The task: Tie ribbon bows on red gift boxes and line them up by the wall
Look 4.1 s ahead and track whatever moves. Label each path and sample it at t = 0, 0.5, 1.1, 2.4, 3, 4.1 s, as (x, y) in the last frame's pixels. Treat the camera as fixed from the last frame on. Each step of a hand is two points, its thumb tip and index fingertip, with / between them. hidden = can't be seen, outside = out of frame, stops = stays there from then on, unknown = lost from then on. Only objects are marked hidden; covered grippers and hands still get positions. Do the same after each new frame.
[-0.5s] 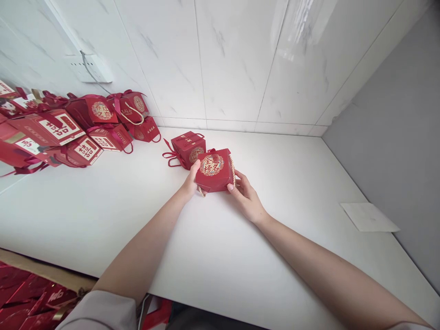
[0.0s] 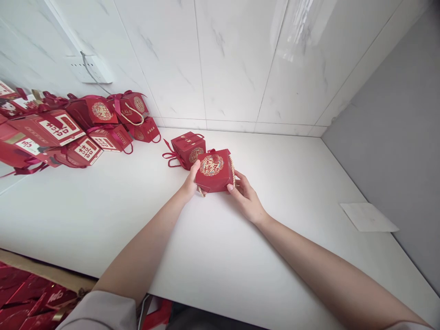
red gift box with ribbon bow and gold rope handles: (215, 171) (217, 170) (223, 168) (232, 175) (225, 187) (219, 191)
left hand: (200, 158)/(216, 175) (200, 161)/(213, 167) (206, 168)/(204, 155) (221, 191)/(216, 176) (204, 173)/(213, 171) (214, 168)/(216, 178)
right hand: (229, 186)/(232, 170) (238, 183)/(234, 169) (232, 184)/(238, 168) unknown

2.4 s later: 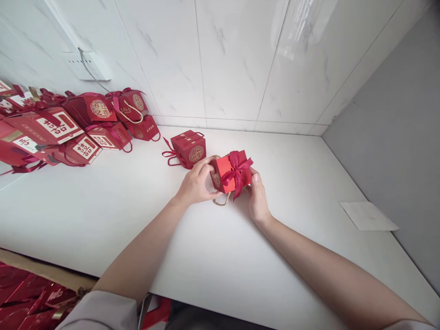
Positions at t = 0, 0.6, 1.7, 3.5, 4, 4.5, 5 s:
red gift box with ribbon bow and gold rope handles: (232, 173) (226, 185) (220, 190) (222, 193) (221, 186) (220, 173) (211, 173)
left hand: (221, 190)/(216, 175) (204, 172)/(213, 170) (214, 166)/(216, 176) (215, 177)/(219, 169) (209, 199)/(220, 174) (209, 164)/(219, 160) (199, 164)/(202, 159)

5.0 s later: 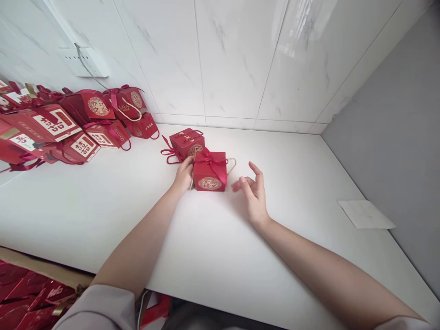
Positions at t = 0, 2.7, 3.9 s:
red gift box with ribbon bow and gold rope handles: (210, 171) outside (53, 243)
left hand: (198, 163)/(200, 157) outside (47, 256)/(29, 208)
right hand: (240, 179)/(248, 164) (245, 192)/(244, 191) (240, 191)/(240, 190)

